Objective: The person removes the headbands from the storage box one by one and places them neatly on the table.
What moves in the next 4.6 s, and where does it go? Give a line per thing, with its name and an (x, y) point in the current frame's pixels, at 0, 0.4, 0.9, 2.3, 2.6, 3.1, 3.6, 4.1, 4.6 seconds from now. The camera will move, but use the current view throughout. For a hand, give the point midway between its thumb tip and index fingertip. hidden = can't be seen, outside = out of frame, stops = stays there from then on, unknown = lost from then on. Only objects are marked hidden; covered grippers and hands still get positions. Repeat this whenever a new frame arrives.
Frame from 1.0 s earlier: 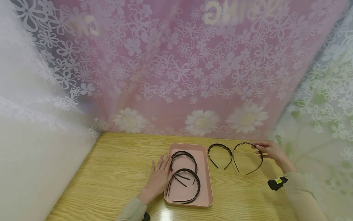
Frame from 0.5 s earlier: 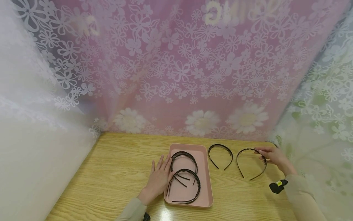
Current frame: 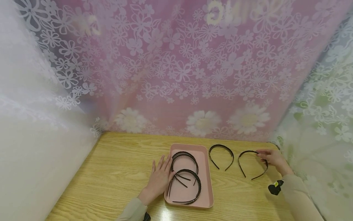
right hand: (261, 152) (262, 152) (262, 151) (260, 145) (253, 144) (239, 143) (219, 148) (202, 158) (197, 166)

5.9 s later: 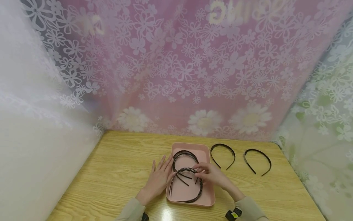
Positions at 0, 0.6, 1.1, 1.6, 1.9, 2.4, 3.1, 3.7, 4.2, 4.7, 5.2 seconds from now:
black toothed headband: (188, 185) (188, 184) (190, 179) (197, 169) (199, 166) (206, 162) (220, 159) (233, 163) (236, 172) (233, 183) (230, 188)
right hand: (197, 171) (201, 171) (203, 166) (210, 157) (212, 153) (219, 151) (234, 148) (243, 149) (243, 155) (237, 166) (233, 170)

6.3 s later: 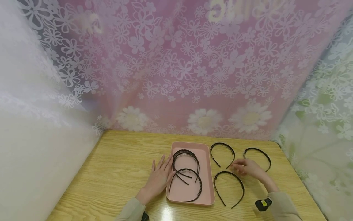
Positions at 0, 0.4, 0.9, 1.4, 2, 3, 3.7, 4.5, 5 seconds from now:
black toothed headband: (186, 185) (186, 185) (186, 185) (186, 185) (186, 185) (186, 185) (185, 185) (190, 182) (197, 174)
right hand: (235, 165) (232, 158) (226, 156) (215, 156) (204, 161) (196, 173) (197, 171) (203, 168) (208, 159)

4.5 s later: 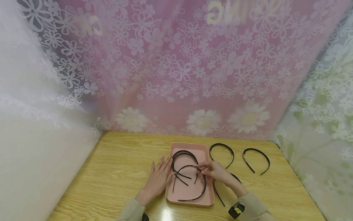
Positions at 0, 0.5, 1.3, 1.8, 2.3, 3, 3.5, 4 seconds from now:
black toothed headband: (190, 183) (196, 174) (204, 171) (211, 171) (222, 169) (236, 170) (244, 173) (251, 176)
right hand: (202, 168) (207, 159) (214, 154) (220, 153) (230, 153) (245, 153) (252, 156) (258, 159)

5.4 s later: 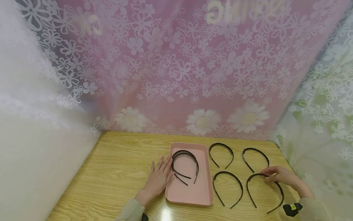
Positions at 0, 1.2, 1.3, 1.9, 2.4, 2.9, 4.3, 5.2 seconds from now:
right hand: (266, 175) (267, 174) (267, 171) (254, 162) (239, 162) (223, 165) (210, 173) (210, 173)

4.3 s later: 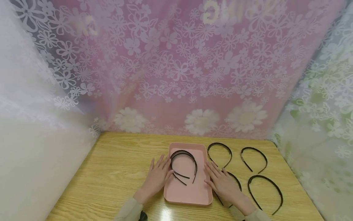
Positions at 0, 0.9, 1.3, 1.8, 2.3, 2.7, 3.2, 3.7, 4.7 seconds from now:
black toothed headband: (184, 166) (184, 166) (184, 166) (183, 167) (183, 168) (183, 169) (185, 168) (185, 162) (170, 158)
left hand: (176, 164) (185, 148) (185, 149) (184, 153) (183, 155) (186, 154) (186, 152) (185, 146) (170, 141)

